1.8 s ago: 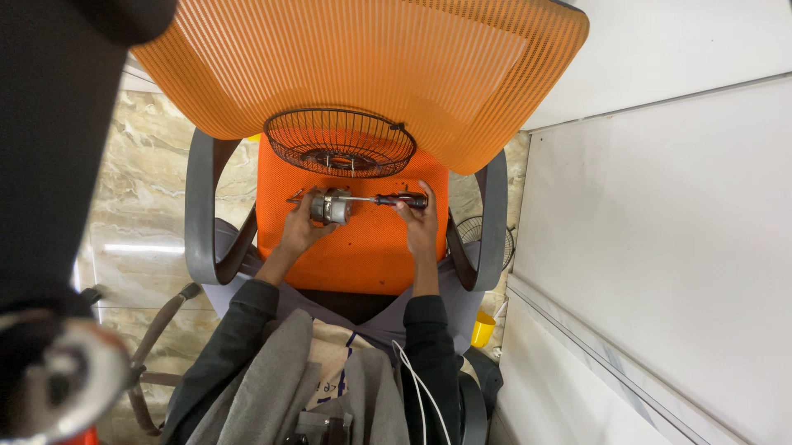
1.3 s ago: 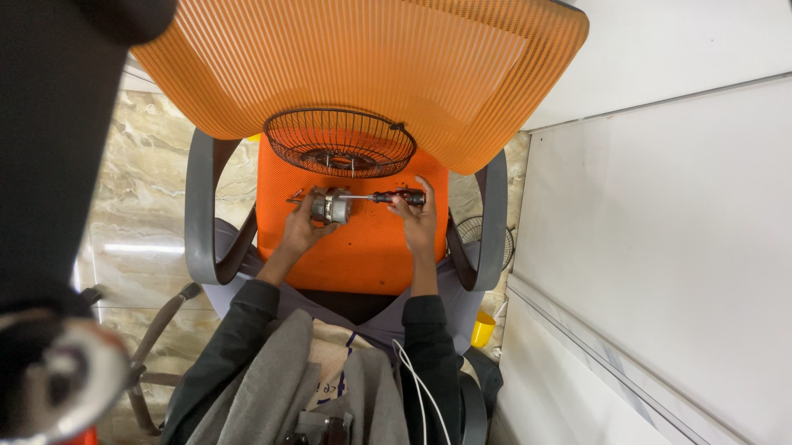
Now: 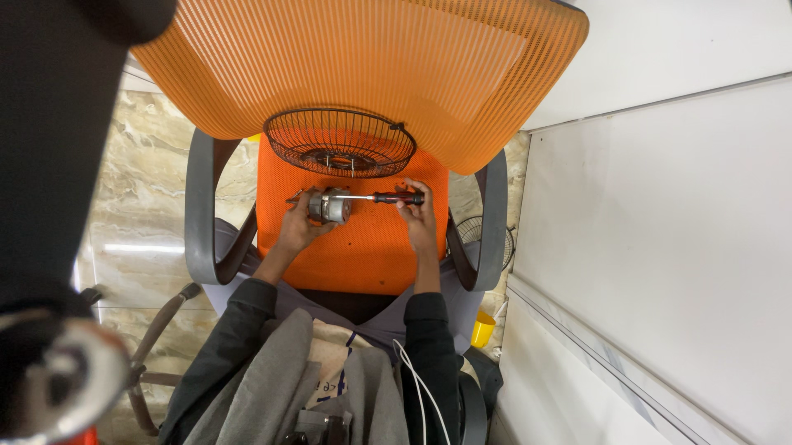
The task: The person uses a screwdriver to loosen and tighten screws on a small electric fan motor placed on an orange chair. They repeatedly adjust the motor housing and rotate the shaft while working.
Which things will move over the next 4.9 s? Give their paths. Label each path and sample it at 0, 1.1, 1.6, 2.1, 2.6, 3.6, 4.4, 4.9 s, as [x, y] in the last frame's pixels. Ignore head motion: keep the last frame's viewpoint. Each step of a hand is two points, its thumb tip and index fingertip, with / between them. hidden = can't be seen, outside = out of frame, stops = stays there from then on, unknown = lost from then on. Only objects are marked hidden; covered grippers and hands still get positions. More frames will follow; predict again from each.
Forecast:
silver fan motor: [328, 208] [329, 208] [329, 206] [329, 205] [330, 205] [332, 204] [335, 220] [332, 228]
screwdriver with dark red handle: [380, 197] [379, 194] [377, 192] [378, 193] [380, 198] [404, 202] [383, 201] [383, 201]
left hand: [337, 226]/[319, 190] [336, 227]/[320, 191] [335, 223]/[320, 190] [335, 223]/[320, 189] [336, 223]/[322, 188] [338, 227]/[323, 191] [327, 230]/[321, 213] [328, 215]/[322, 206]
right hand: [399, 201]/[409, 186] [402, 196]/[411, 180] [395, 191]/[406, 185] [398, 184]/[404, 189] [400, 196]/[405, 195] [421, 207]/[426, 208] [345, 213]/[352, 210] [344, 219]/[353, 211]

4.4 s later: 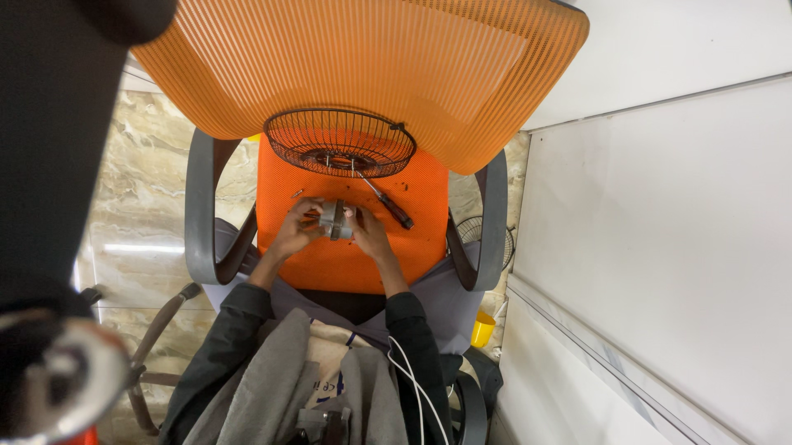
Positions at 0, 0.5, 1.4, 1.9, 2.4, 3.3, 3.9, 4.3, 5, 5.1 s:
silver fan motor: [335, 220] [333, 228] [332, 206] [336, 207] [340, 204] [343, 199] stops
small metal screw: [297, 193] [297, 193] [297, 193] [297, 193] [297, 193] [297, 193] hidden hidden [343, 210] [344, 211]
left hand: [327, 230]/[322, 212] [329, 215]/[323, 206] [329, 207]/[313, 195] [345, 216]/[319, 201] [345, 223]/[329, 202] [339, 224]/[336, 190] [297, 202]/[294, 183] [290, 196]/[292, 193] [345, 213]/[346, 209] [345, 215]/[345, 209]
right hand: [346, 212]/[353, 210] [344, 219]/[353, 210] [353, 220]/[352, 215] [360, 219]/[361, 206] [360, 217]/[361, 201] [343, 204]/[353, 187] [352, 206]/[358, 198] [355, 206]/[358, 200] [349, 208]/[347, 210] [349, 210]/[346, 214]

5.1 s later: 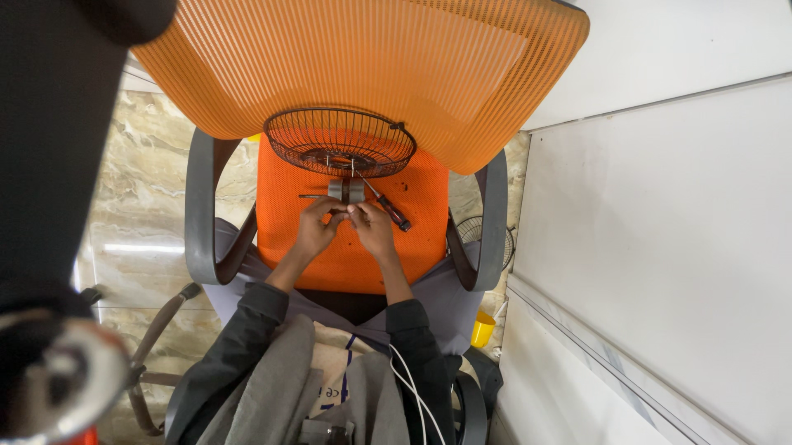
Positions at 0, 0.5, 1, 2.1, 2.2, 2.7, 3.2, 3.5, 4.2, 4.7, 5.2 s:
right hand: [349, 209]/[347, 214] [352, 216]/[350, 212] [355, 214]/[354, 211] [342, 218]/[342, 213] [343, 215]/[343, 215] [344, 216]/[342, 224] [355, 217]/[356, 230] [358, 218]/[359, 229] [354, 220]/[352, 217] stops

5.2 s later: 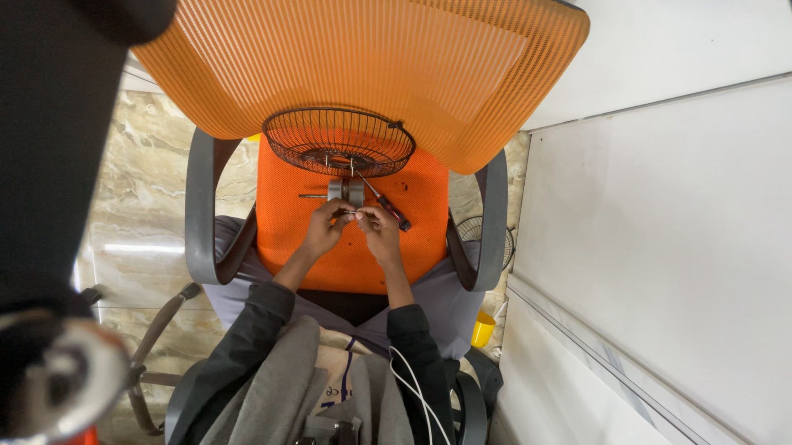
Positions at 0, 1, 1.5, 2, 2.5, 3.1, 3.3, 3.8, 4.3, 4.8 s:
left hand: [354, 216]/[355, 209] [347, 210]/[346, 203] [346, 201]/[349, 205] [344, 202]/[344, 196] [346, 203]/[345, 199] [350, 207]/[346, 197] [348, 203]/[350, 201] [346, 206]/[349, 203] stops

